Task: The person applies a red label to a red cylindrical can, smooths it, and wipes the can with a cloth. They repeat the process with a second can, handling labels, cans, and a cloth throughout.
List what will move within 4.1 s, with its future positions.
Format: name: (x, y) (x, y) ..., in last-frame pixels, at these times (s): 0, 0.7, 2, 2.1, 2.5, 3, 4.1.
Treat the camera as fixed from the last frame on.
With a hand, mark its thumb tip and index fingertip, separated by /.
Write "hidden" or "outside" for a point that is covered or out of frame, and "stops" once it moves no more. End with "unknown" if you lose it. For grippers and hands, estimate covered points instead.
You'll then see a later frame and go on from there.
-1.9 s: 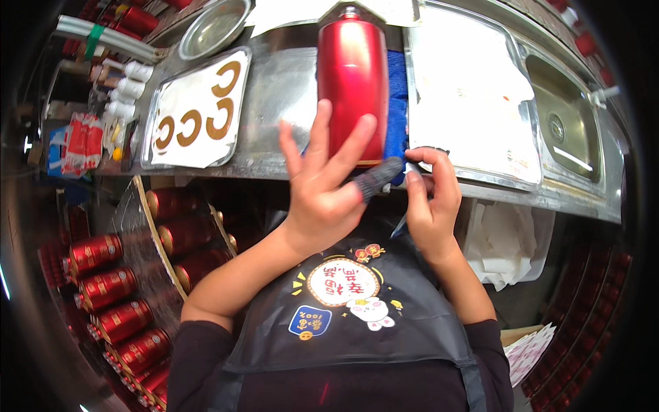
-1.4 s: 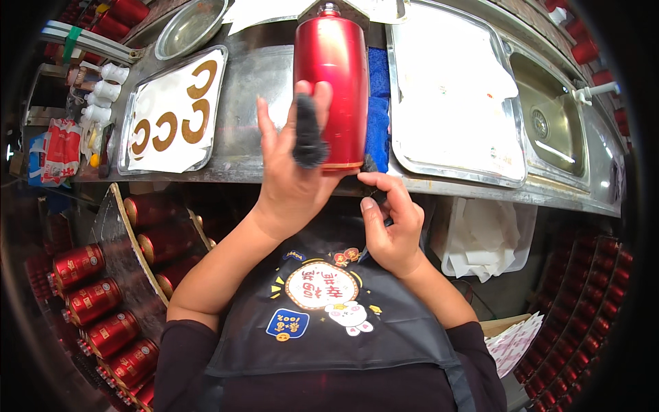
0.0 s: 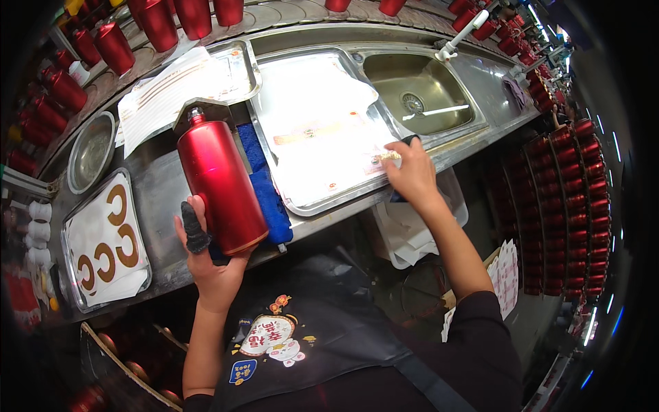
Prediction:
red and gold decal label: (379, 161) (389, 155) (414, 100) (406, 99) (245, 64) (199, 163) (203, 175)
dark blue squeegee: (397, 193) (419, 174) (450, 118) (442, 115) (339, 71) (326, 188) (325, 224)
left hand: (254, 242)/(196, 199) (256, 244)/(194, 202) (263, 242)/(217, 196) (264, 245)/(220, 196) (155, 135)/(174, 143) (184, 161)/(174, 166) (171, 137)/(160, 140)
right hand: (383, 164)/(389, 149) (408, 142)/(416, 143) (430, 82)/(428, 87) (417, 76)/(415, 81) (277, 14)/(270, 31) (281, 124)/(277, 138) (284, 165)/(281, 180)

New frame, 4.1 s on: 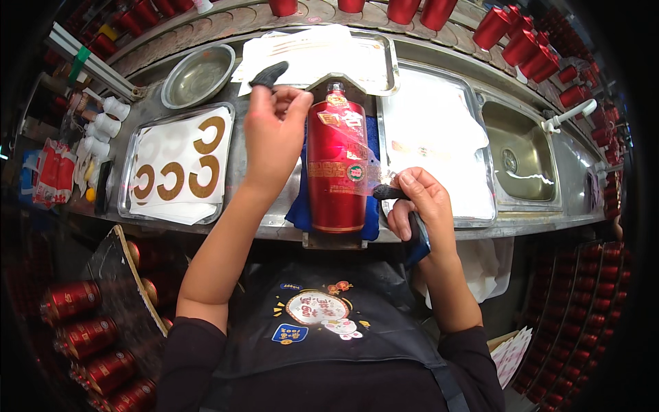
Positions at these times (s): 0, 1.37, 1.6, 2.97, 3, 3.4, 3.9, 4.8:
red and gold decal label: (343, 149) (340, 173) stops
dark blue squeegee: (417, 239) (422, 255) (416, 249) hidden hidden hidden hidden hidden
left hand: (307, 97)/(293, 95) (307, 204)/(294, 176) (304, 203)/(295, 175) (316, 199)/(283, 155) (318, 200)/(281, 151) (339, 209)/(335, 156) (338, 211)/(335, 157) (324, 203)/(297, 139)
right hand: (405, 172)/(395, 183) (398, 192)/(394, 205) (391, 193)/(387, 203) (348, 189)/(348, 136) (348, 186)/(348, 134) (350, 179)/(348, 131) (350, 195)/(347, 142) (369, 193)/(369, 150)

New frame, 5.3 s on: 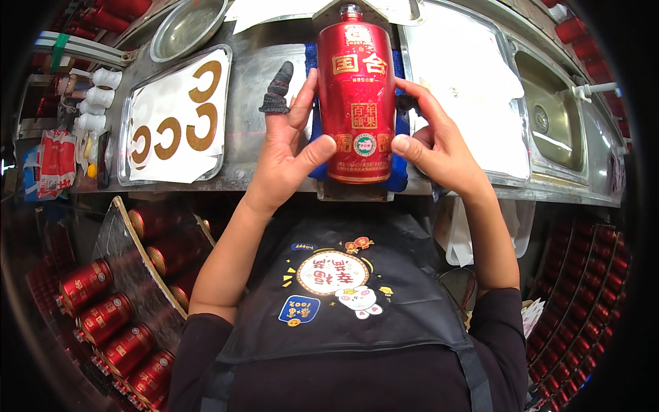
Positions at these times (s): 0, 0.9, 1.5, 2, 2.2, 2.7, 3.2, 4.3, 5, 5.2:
dark blue squeegee: hidden (439, 187) hidden hidden hidden hidden hidden hidden (386, 132) (391, 8)
left hand: (340, 143)/(300, 73) (346, 156)/(310, 74) unknown
right hand: (386, 151)/(397, 84) (387, 139)/(396, 72) (373, 127)/(374, 67) (376, 150)/(370, 86) (377, 157)/(368, 90) (386, 142)/(383, 71) (398, 131)/(393, 70) (386, 160)/(393, 76) (381, 121)/(374, 94) (362, 29)/outside

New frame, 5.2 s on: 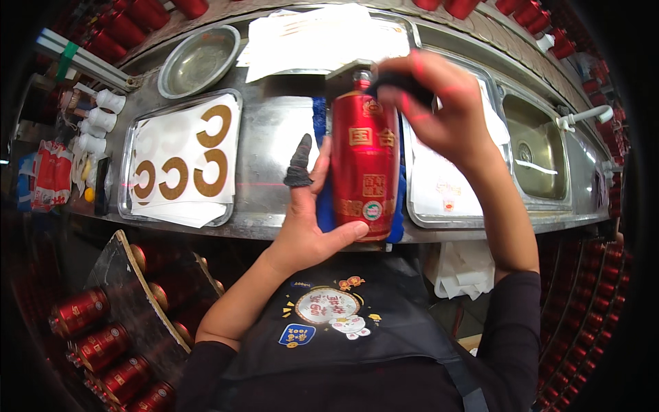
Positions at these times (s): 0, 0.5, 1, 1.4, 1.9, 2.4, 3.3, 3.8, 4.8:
red and gold decal label: (372, 173) (372, 175) (370, 172) (368, 168) (371, 167) (370, 167) (333, 165) (339, 166) (395, 163)
dark blue squeegee: (404, 91) (389, 162) (396, 125) (405, 113) (343, 255) (386, 223) (403, 220) (425, 203) (422, 212)
left hand: (362, 229)/(317, 143) (364, 232)/(313, 143) (363, 226)/(321, 142) (358, 221)/(318, 142) (320, 202)/(309, 148) (349, 266)/(311, 147) (365, 239)/(335, 149) (365, 227)/(340, 143) (371, 229)/(366, 193)
right hand: (376, 108)/(367, 80) (392, 141)/(400, 123) (401, 101)/(407, 85) (397, 125)/(395, 108) (349, 268)/(342, 274) (378, 227)/(378, 206) (396, 215)/(405, 208) (410, 195)/(417, 193) (413, 210)/(427, 213)

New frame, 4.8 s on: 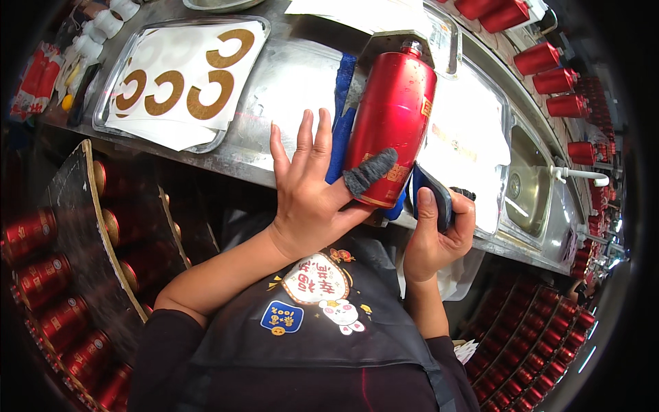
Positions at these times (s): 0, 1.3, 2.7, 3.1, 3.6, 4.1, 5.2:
red and gold decal label: (410, 142) (408, 146) (374, 129) (355, 126) (380, 127) (386, 133) (389, 129)
dark blue squeegee: (430, 196) (417, 193) (435, 135) (434, 159) (414, 142) (420, 94) (387, 214)
left hand: (371, 200)/(379, 160) (378, 198)/(384, 125) (377, 213)/(369, 107) (355, 197)/(356, 103) (364, 189)/(363, 111) (378, 172)/(366, 116) (363, 205)/(335, 176)
right hand: (422, 192)/(435, 198) (403, 209)/(412, 205) (423, 152)/(437, 139) (429, 161)/(429, 164) (411, 140)/(425, 136) (428, 82)/(441, 84) (396, 197)/(405, 189)

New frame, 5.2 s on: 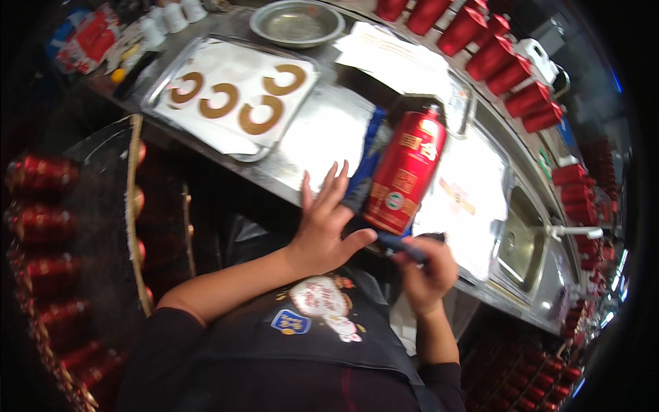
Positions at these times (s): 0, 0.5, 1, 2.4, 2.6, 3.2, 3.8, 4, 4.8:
red bottle: (407, 170) (414, 176) (410, 191) (149, 399) (149, 399) hidden hidden hidden hidden
red and gold decal label: (408, 173) (420, 175) (422, 185) hidden hidden hidden hidden hidden hidden
dark blue squeegee: (396, 245) (464, 212) (427, 249) (356, 231) (372, 230) (425, 282) (420, 269) (411, 253) (377, 177)
red bottle: (461, 31) (461, 31) (461, 31) (461, 31) (461, 31) outside (392, 16) (334, 60) (370, 125)
left hand: (377, 234)/(355, 209) (451, 123)/(432, 118) (434, 106)/(411, 97) (88, 389)/(85, 400) (163, 204)/(121, 177) outside outside (279, 3)/(301, 18) (339, 121)/(346, 65)
right hand: (406, 232)/(414, 224) (476, 203)/(478, 189) (393, 239)/(439, 184) (347, 250)/(328, 197) (366, 249)/(365, 194) (440, 258)/(456, 244) (430, 229)/(444, 207) (410, 210)/(424, 179) (348, 172)/(378, 129)

